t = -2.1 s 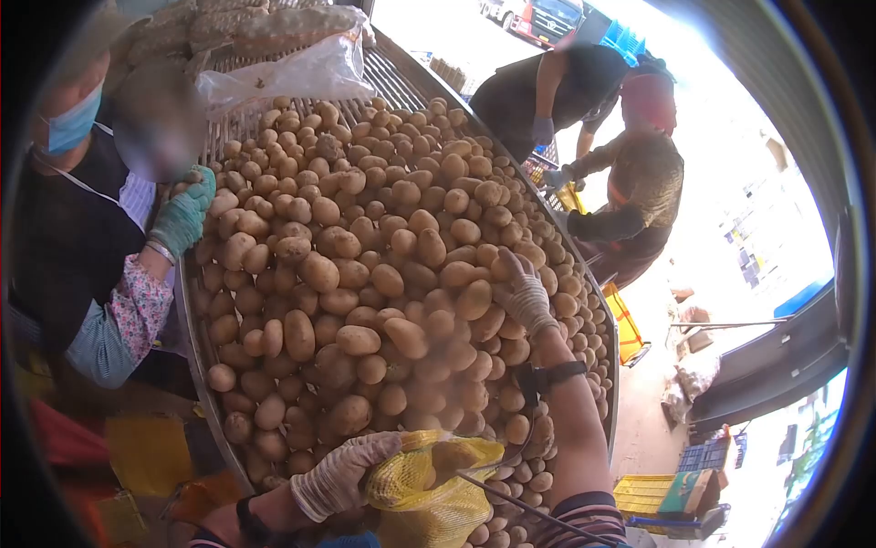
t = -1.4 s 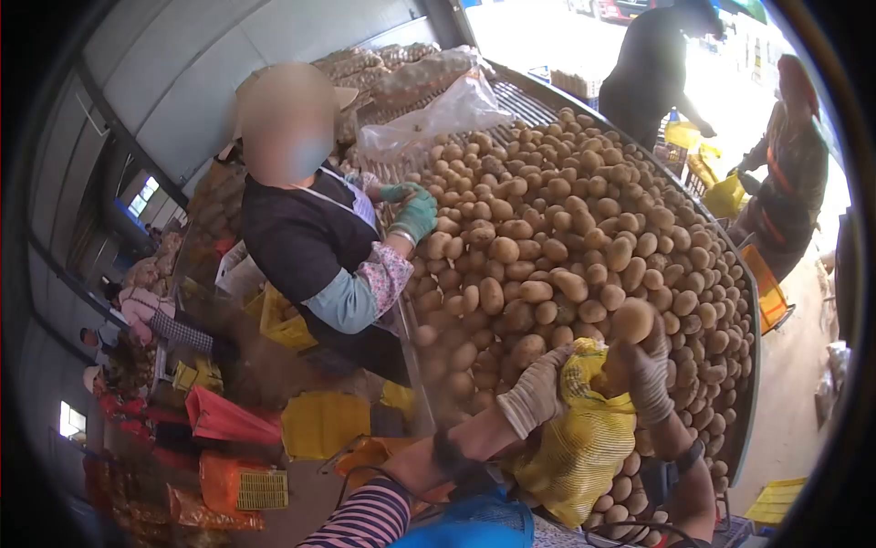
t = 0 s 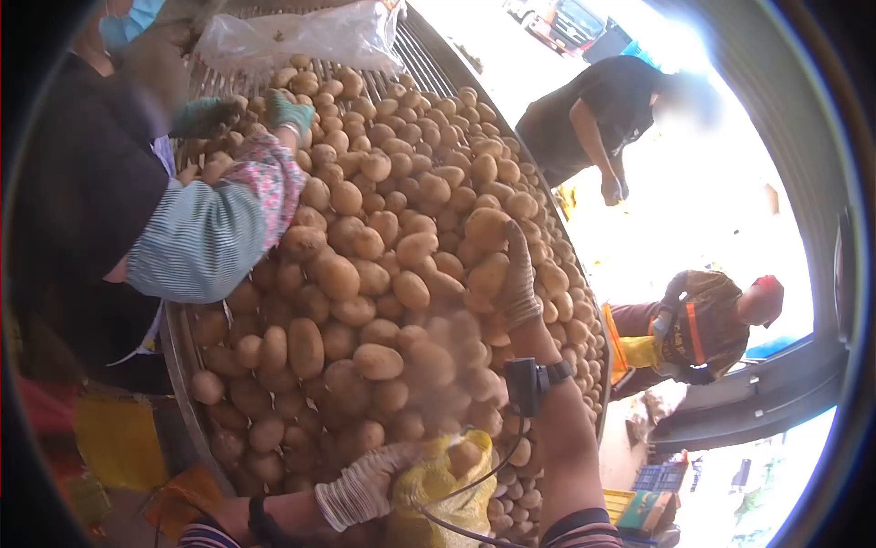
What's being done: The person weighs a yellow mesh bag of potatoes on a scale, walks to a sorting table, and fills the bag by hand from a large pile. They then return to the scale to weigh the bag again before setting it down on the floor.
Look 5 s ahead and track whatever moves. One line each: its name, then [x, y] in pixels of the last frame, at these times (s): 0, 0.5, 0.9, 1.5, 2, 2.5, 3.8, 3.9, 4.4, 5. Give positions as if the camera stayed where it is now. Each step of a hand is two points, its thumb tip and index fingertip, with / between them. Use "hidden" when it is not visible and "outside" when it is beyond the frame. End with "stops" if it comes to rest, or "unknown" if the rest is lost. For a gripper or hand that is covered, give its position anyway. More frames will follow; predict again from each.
yellow mesh bag: [443, 493] outside outside outside [454, 536] outside [412, 516] [408, 514] [419, 544] outside
potato: hidden hidden hidden hidden [545, 382] [484, 377] hidden hidden hidden hidden
potato: hidden hidden hidden hidden hidden hidden [399, 226] [378, 226] [426, 338] hidden
left hand: [418, 448]/[444, 451] [429, 504]/[441, 498] outside [438, 527]/[456, 524] [415, 479]/[446, 474] [399, 510]/[424, 504] [396, 506]/[419, 506] [398, 506]/[421, 504] [385, 492]/[399, 485] [398, 524]/[408, 507]
right hand: [503, 223]/[487, 220] [425, 529]/[435, 484] outside [509, 352]/[523, 326] [473, 481]/[452, 466] [517, 328]/[471, 334] [385, 262]/[397, 227] [364, 245]/[383, 208] [382, 380]/[412, 318] [489, 534]/[509, 504]

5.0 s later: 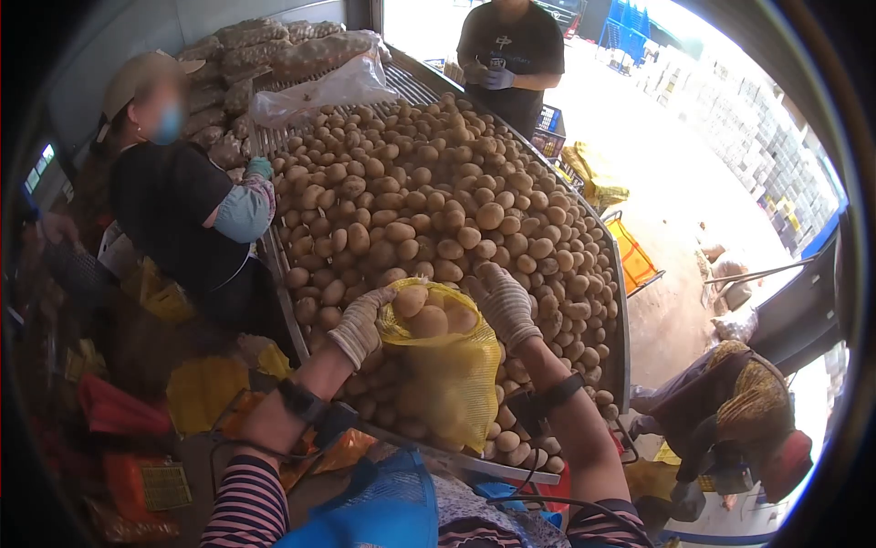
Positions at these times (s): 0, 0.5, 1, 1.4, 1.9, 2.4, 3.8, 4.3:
yellow mesh bag: [441, 363] [438, 364] [467, 399] outside outside outside hidden hidden
left hand: [394, 287]/[405, 286] [394, 301]/[405, 298] [427, 400]/[442, 356] outside outside outside outside [190, 484]/[194, 483]
right hand: [457, 291]/[471, 271] [458, 334]/[471, 345] [574, 374]/[571, 378] unknown

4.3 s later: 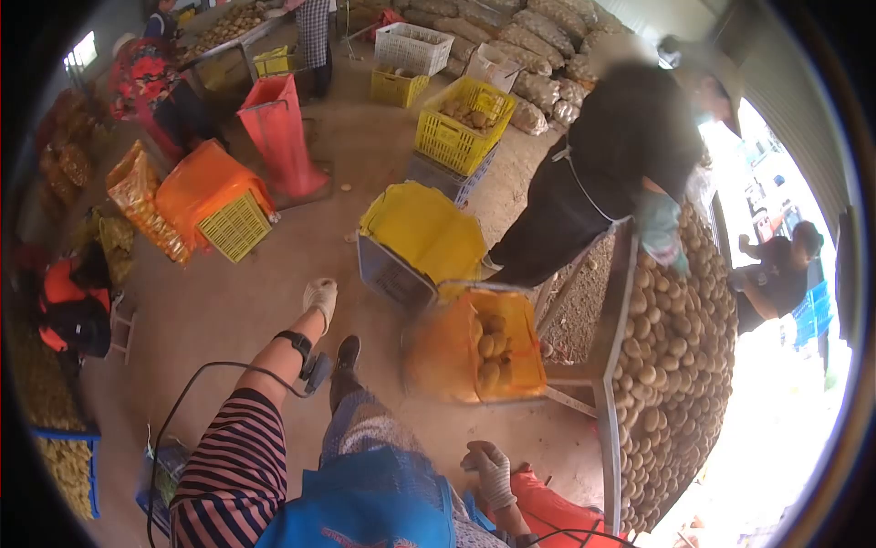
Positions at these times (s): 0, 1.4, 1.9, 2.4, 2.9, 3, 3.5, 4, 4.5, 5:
yellow mesh bag: hidden [593, 284] [556, 504] [648, 439] [674, 410] [670, 414] [654, 463] [648, 438] [654, 435] [646, 443]
potato: hidden hidden hidden hidden [661, 418] [695, 414] hidden hidden hidden hidden
left hand: [334, 280]/[336, 282] [632, 333]/[633, 315] [563, 461]/[567, 465] [651, 416]/[646, 428] [679, 387]/[671, 398] [676, 391]/[669, 401] [675, 429]/[672, 440] [657, 416]/[650, 418] [661, 405]/[657, 414] [654, 410]/[650, 421]
right hand: [474, 449]/[469, 446] [633, 335]/[618, 330] [568, 532]/[565, 526] [655, 447]/[662, 436] [658, 422]/[668, 412] [691, 415]/[692, 407] [649, 461]/[656, 450] [667, 383]/[667, 375] [660, 420]/[659, 418] [671, 417]/[683, 400]

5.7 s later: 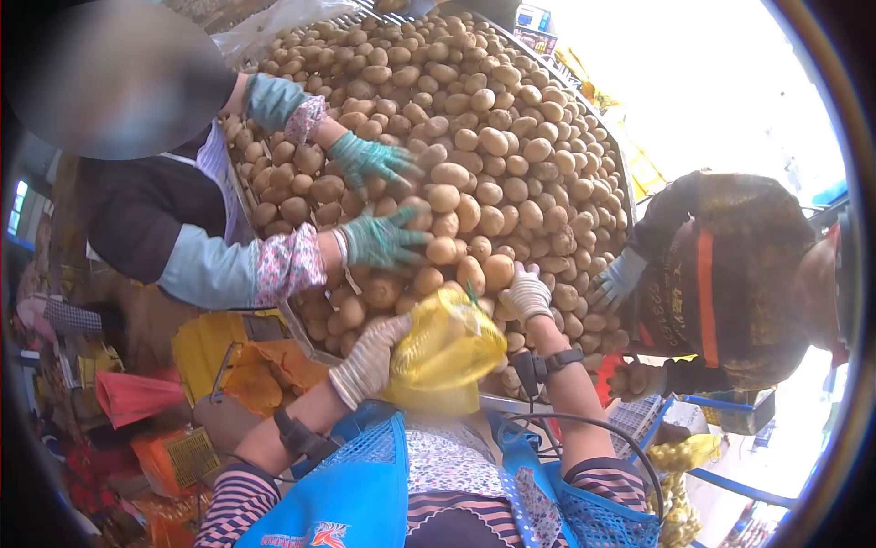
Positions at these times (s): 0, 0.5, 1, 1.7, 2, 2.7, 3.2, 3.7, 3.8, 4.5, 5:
yellow mesh bag: [443, 353] [430, 327] [436, 342] [438, 367] [422, 365] [449, 397] [462, 371] [461, 366] [462, 358] [447, 371] [450, 389]
large round potato: hidden [410, 237] [410, 237] [410, 237] [409, 232] [463, 295] [512, 309] [492, 307] [496, 302] [505, 311] hidden
left hand: [408, 316]/[431, 316] [402, 287]/[423, 292] [402, 297]/[427, 299] [393, 331]/[418, 330] [383, 332]/[406, 330] [486, 326]/[450, 262] [475, 272]/[475, 254] [481, 263]/[494, 275] [485, 257]/[502, 276] [444, 318]/[448, 315] [436, 313]/[443, 299]
right hand: [504, 286]/[516, 267] [460, 220]/[473, 191] [500, 213]/[504, 199] [443, 273]/[444, 253] [392, 230]/[409, 217] [491, 296]/[459, 288] [515, 336]/[508, 299] [496, 341]/[519, 281] [496, 335]/[521, 278] [556, 309]/[501, 286] [445, 340]/[453, 318]

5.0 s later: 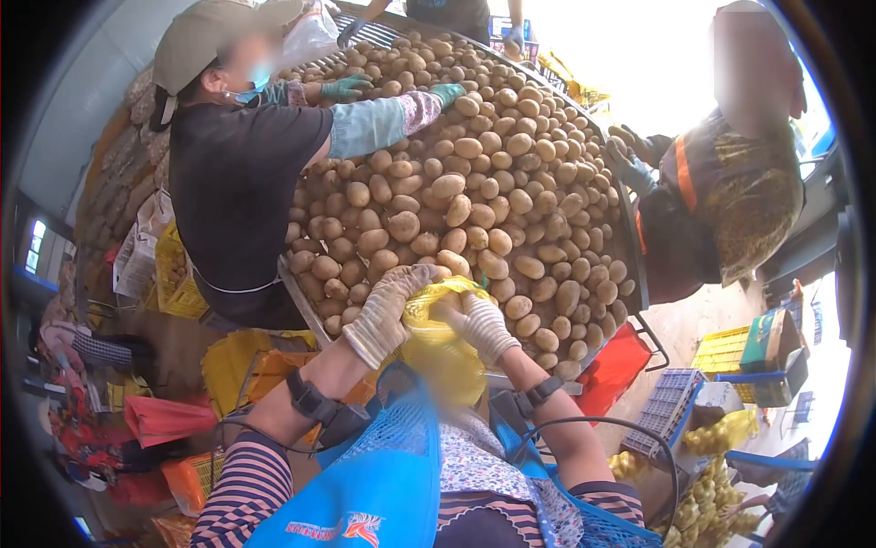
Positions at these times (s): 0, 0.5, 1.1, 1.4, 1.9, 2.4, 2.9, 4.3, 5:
yellow mesh bag: [443, 342] [441, 325] [444, 328] [455, 344] [439, 340] [441, 340] [401, 309] [411, 326] [407, 313]
left hand: [422, 270]/[430, 261] [411, 277]/[415, 279] [424, 261]/[429, 256] [420, 329]/[417, 322] [389, 326]/[375, 304] [434, 293]/[446, 278] [371, 276]/[394, 277] [361, 283]/[383, 281] [361, 260]/[383, 254]
right hand: [442, 308]/[451, 293] [442, 207]/[466, 192] [468, 341]/[467, 320] [434, 291]/[430, 281] [427, 197]/[415, 211] [449, 325]/[448, 309] [361, 219]/[367, 213] [436, 224]/[405, 234] [383, 240]/[391, 241]

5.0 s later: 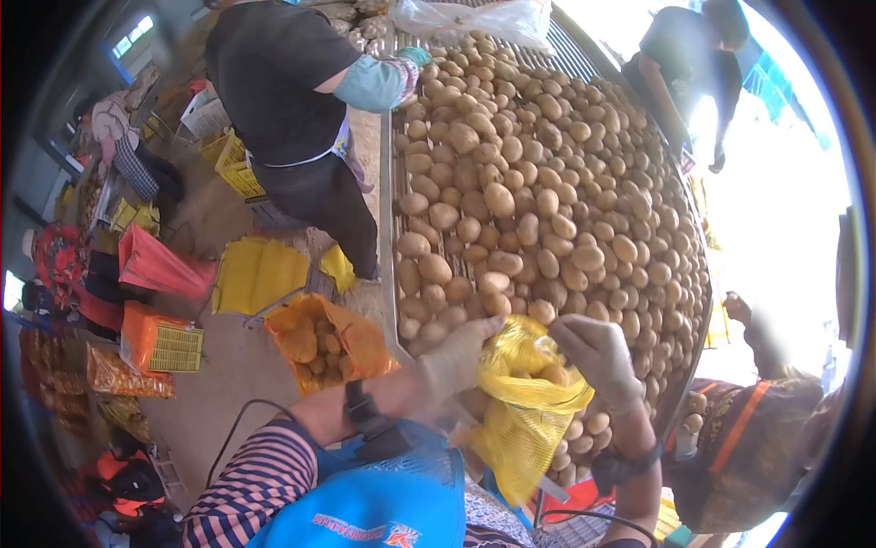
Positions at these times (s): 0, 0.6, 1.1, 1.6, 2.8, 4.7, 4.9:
yellow mesh bag: [527, 407] [492, 341] [515, 348] [561, 404] [541, 362] [543, 388] [573, 387]
potato: hidden [490, 191] [547, 234] hidden hidden hidden hidden
left hand: [509, 322]/[529, 327] [476, 309]/[484, 312] [499, 291]/[511, 300] [583, 316]/[592, 320] [274, 139]/[280, 144] [529, 306]/[534, 307] [577, 340]/[594, 321]
right hand: [557, 333]/[557, 334] [485, 204]/[496, 174] [521, 251]/[525, 241] [590, 394]/[600, 373] [553, 344]/[557, 344] [573, 365]/[574, 353] [592, 365]/[598, 364]

